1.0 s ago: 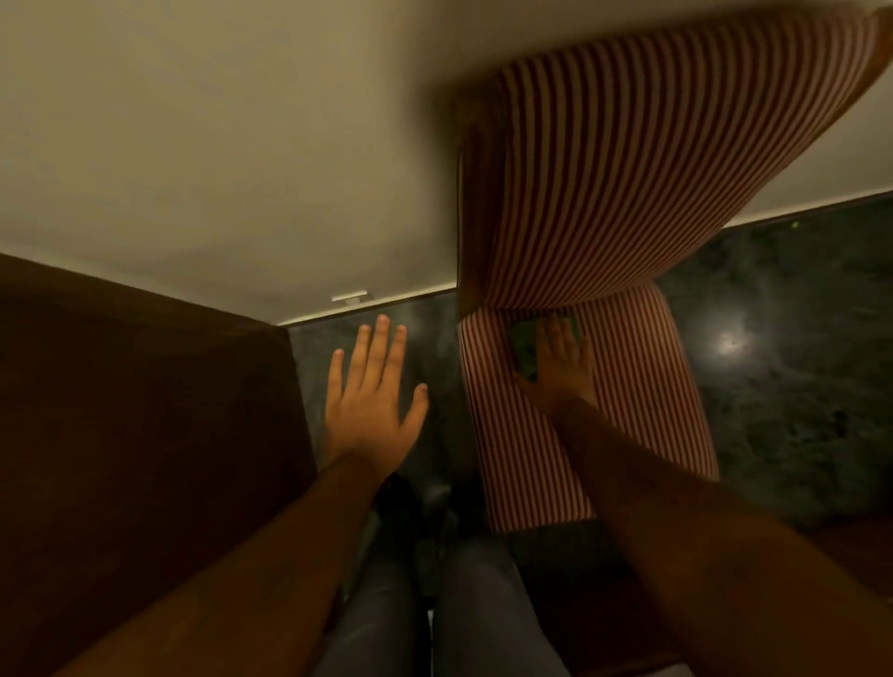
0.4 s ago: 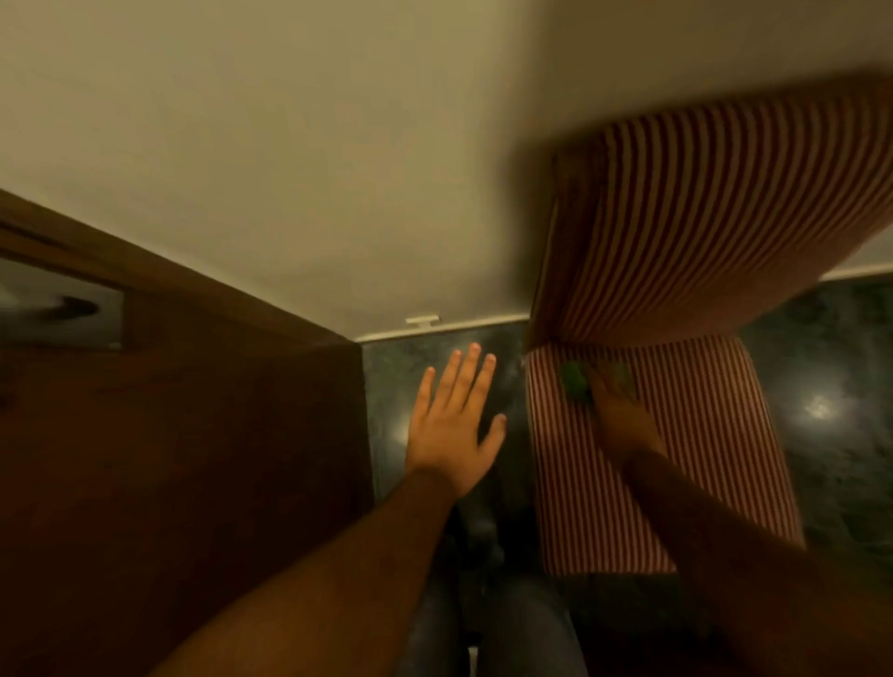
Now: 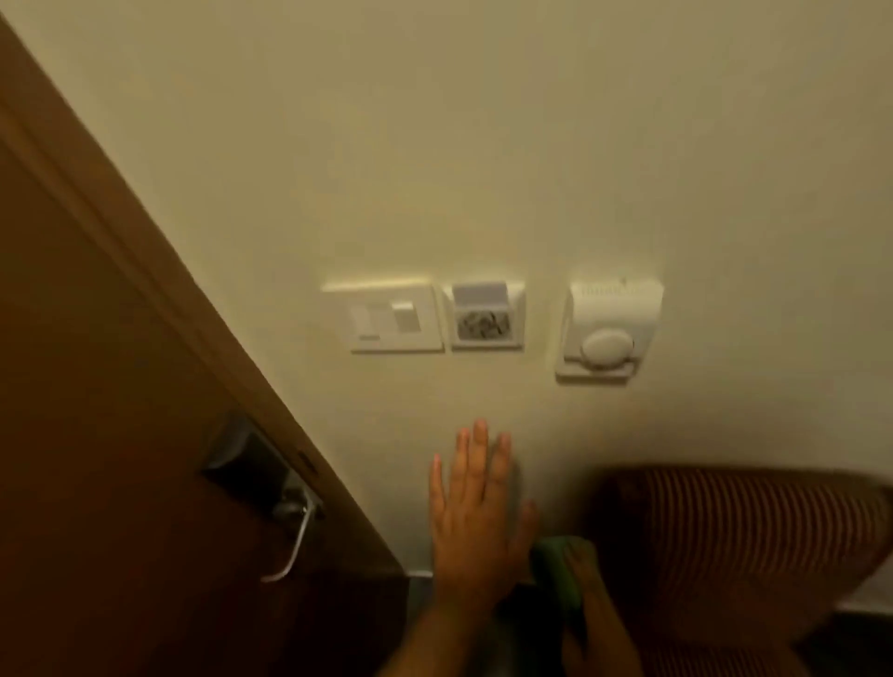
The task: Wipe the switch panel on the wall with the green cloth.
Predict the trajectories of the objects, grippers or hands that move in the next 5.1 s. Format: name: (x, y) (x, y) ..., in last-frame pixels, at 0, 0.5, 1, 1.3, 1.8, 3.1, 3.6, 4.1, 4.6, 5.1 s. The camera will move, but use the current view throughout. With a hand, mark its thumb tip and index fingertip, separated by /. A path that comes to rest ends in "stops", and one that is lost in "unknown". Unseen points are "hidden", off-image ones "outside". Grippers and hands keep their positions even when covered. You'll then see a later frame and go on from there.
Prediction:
green cloth: (605, 585) (478, 374) (495, 347) (495, 350) (504, 353) (448, 351) (464, 344) (473, 347) (486, 345) (490, 341)

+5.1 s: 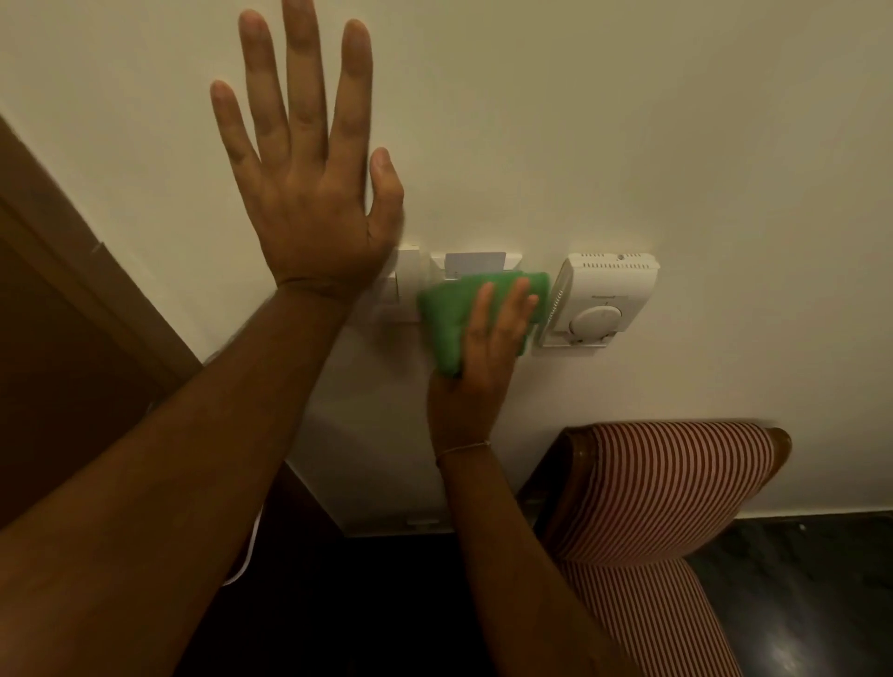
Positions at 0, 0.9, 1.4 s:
green cloth: (479, 315) (409, 345) (591, 481)
left hand: (357, 138)/(317, 31) (363, 142)/(313, 16) (469, 475)/(447, 405)
right hand: (461, 322)/(499, 285) (394, 366)/(408, 312) (579, 499)/(602, 446)

